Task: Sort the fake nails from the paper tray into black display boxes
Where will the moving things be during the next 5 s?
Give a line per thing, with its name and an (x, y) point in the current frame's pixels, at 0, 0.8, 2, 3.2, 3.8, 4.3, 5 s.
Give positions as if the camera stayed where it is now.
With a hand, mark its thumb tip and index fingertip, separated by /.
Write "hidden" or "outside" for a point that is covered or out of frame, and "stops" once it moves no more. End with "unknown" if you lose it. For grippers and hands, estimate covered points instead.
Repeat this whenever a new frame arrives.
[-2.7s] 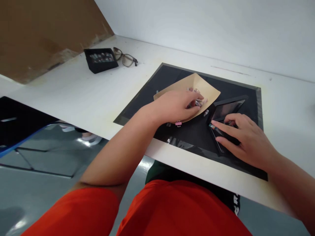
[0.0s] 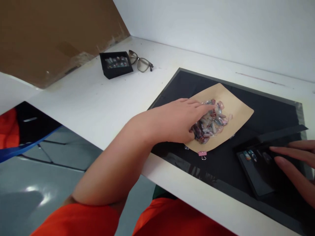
blue-gray patterned fake nail: hidden hidden hidden (254, 134) (259, 149) (265, 151) (288, 199)
left hand: (189, 129)/(214, 111) (210, 94)/(222, 83) (202, 109)/(219, 104) (245, 129)/(252, 133) (249, 137)/(258, 153) (249, 144)/(238, 152) (261, 188)/(258, 195)
right hand: (276, 156)/(272, 153) (273, 162)/(263, 159) (272, 173)/(261, 159) (268, 171)/(259, 159) (264, 169)/(255, 159) (264, 170)/(255, 160) (287, 196)/(281, 161)

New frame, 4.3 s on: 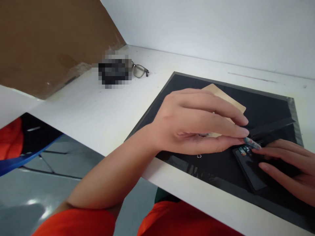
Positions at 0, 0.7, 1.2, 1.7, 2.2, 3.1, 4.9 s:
blue-gray patterned fake nail: (253, 144) (276, 187) (293, 227) (281, 212) (278, 213) (263, 191) (253, 149)
left hand: (237, 138)/(229, 147) (250, 179)/(250, 186) (259, 207)/(256, 218) (233, 187)/(245, 203) (242, 191)/(241, 200) (240, 179)/(235, 182) unknown
right hand: (260, 164)/(251, 155) (280, 186)/(270, 153) (287, 235)/(270, 215) (284, 216)/(273, 222) (280, 214)/(271, 218) (262, 189)/(255, 187) (264, 155)/(256, 149)

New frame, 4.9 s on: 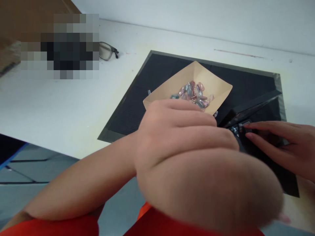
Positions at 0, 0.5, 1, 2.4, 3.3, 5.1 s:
right hand: (251, 134)/(244, 130) (249, 140)/(243, 134) (250, 138)/(241, 132) (247, 138)/(240, 133) (247, 140)/(240, 133) (273, 133)/(264, 134)

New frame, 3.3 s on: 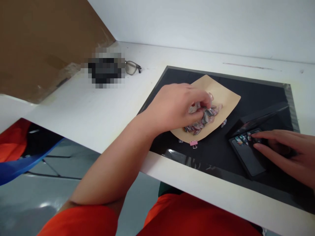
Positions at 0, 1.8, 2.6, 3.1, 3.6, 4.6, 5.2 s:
dark blue glossy fake nail: hidden hidden (299, 149) (298, 160) (297, 172) (290, 178) (283, 171)
right hand: (256, 148)/(249, 140) (282, 142)/(273, 142) (283, 162)/(280, 153) (284, 165)/(277, 154) (288, 167)/(280, 160) (277, 183)/(280, 172) (271, 183)/(302, 193)

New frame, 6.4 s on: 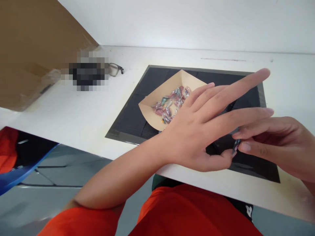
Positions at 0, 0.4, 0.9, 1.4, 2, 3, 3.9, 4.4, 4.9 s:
dark blue glossy fake nail: (236, 146) (235, 149) (238, 146) (237, 145) (238, 145) hidden hidden (227, 121) (231, 121)
left hand: (223, 137)/(266, 115) (224, 139)/(261, 120) (229, 142)/(263, 120) (224, 141)/(254, 123) (224, 140)/(258, 120) (253, 155)/(258, 120) (225, 142)/(219, 160) (187, 104)/(173, 114) (179, 89)/(170, 94)
right hand: (230, 148)/(232, 140) (233, 150)/(234, 146) (234, 152)/(239, 148) (235, 145)/(234, 150) (239, 144)/(235, 150) (255, 117)/(252, 121) unknown

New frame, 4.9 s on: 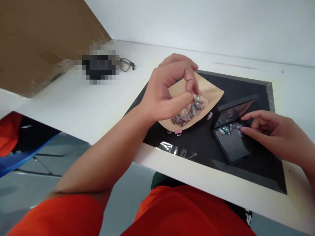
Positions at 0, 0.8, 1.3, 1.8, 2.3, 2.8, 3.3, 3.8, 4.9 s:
left hand: (197, 92)/(187, 97) (196, 99)/(200, 105) (196, 100)/(199, 103) (202, 104)/(199, 99) (191, 108)/(198, 108) (191, 102)/(204, 98) (191, 96)/(202, 97) (187, 109)/(197, 102) (185, 119)/(198, 105)
right hand: (238, 126)/(241, 122) (237, 124)/(241, 122) (233, 131)/(246, 137) (237, 127)/(241, 131) (235, 129)/(239, 131) (234, 130)/(239, 132) (234, 131)/(239, 133) stops

